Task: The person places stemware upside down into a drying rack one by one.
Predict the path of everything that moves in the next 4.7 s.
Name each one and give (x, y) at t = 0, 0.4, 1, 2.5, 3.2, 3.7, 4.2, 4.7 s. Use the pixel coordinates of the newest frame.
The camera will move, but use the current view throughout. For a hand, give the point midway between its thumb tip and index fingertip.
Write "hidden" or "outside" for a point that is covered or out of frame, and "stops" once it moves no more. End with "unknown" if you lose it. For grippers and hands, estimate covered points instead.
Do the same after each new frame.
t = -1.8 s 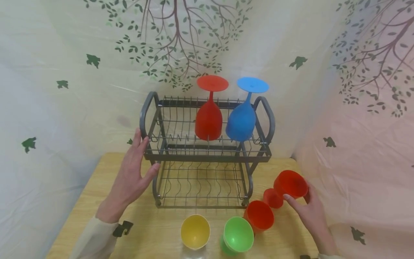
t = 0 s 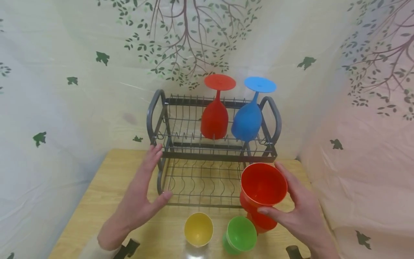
red plastic wine glass: (261, 189) (241, 190) (227, 196) (220, 201) (217, 190) (218, 186) (219, 188) (221, 189)
left hand: (167, 172) (182, 181) (202, 188) (210, 201) (198, 188) (194, 186) (198, 189) (201, 190)
right hand: (267, 184) (245, 189) (227, 196) (224, 203) (264, 202) (253, 214) (234, 203) (231, 192)

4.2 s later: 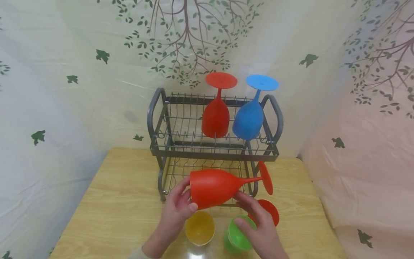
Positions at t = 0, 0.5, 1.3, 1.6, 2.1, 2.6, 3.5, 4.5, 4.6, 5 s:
red plastic wine glass: (220, 187) (222, 188) (225, 184) (227, 173) (214, 154) (203, 130) (182, 101) (176, 108) stops
left hand: (199, 188) (202, 190) (193, 192) (178, 195) (165, 197) (162, 200) (166, 196) (171, 196) stops
right hand: (235, 202) (233, 191) (233, 182) (237, 170) (220, 152) (208, 129) (185, 98) (178, 106) stops

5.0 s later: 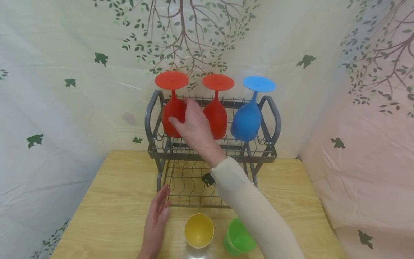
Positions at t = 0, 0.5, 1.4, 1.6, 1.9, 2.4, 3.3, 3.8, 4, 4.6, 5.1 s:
yellow plastic wine glass: (199, 231) (199, 231) (199, 231) (199, 231) (199, 231) (199, 231) (200, 230) (195, 227) (190, 225) (173, 215) (177, 209)
left hand: (167, 197) (169, 196) (183, 205) (187, 208) (194, 213) (204, 222) (208, 228) (201, 225) (194, 221) (169, 206) (161, 199)
right hand: (177, 110) (177, 106) (208, 131) (218, 148) (227, 165) (240, 185) (242, 197) (241, 196) (239, 196) stops

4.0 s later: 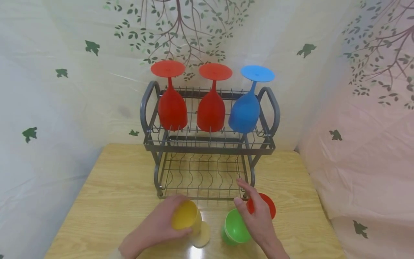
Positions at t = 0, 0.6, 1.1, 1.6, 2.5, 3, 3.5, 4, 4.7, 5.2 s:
yellow plastic wine glass: (188, 218) (171, 209) (175, 202) (181, 195) (195, 193) (194, 192) (192, 191) (188, 184) (180, 178) (177, 175)
left hand: (192, 214) (166, 200) (158, 193) (166, 191) (182, 190) (180, 189) (175, 191) (148, 193) (138, 201) (139, 201)
right hand: (237, 189) (236, 188) (236, 186) (233, 188) (216, 190) (208, 188) (204, 187) (194, 183) (181, 178) (178, 173)

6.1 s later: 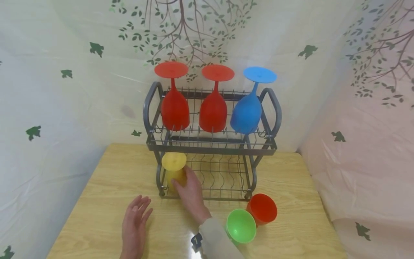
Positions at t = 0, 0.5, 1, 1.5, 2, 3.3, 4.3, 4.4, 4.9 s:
green plastic wine glass: (241, 227) (241, 227) (241, 227) (241, 227) (241, 227) (241, 227) (238, 225) (235, 224) (212, 213)
left hand: (140, 199) (146, 199) (153, 198) (165, 199) (182, 200) (250, 227) (240, 224) (236, 221) (208, 206)
right hand: (178, 172) (181, 174) (191, 184) (211, 196) (243, 192) (272, 191) (275, 192) (274, 193) (265, 194)

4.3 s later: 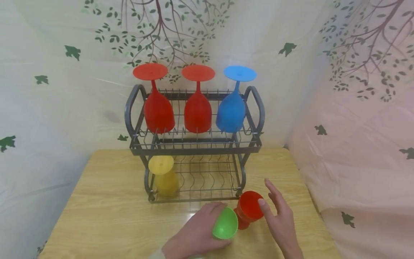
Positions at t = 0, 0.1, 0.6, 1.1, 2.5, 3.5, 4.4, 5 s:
green plastic wine glass: (224, 224) (221, 223) (198, 214) (185, 210) (187, 198) (193, 196) (192, 192) (193, 180)
left hand: (230, 223) (225, 220) (197, 207) (176, 201) (177, 196) (182, 195) (167, 203) (149, 205)
right hand: (262, 189) (261, 189) (252, 191) (249, 192) (233, 199) (210, 198) (206, 191) (201, 181)

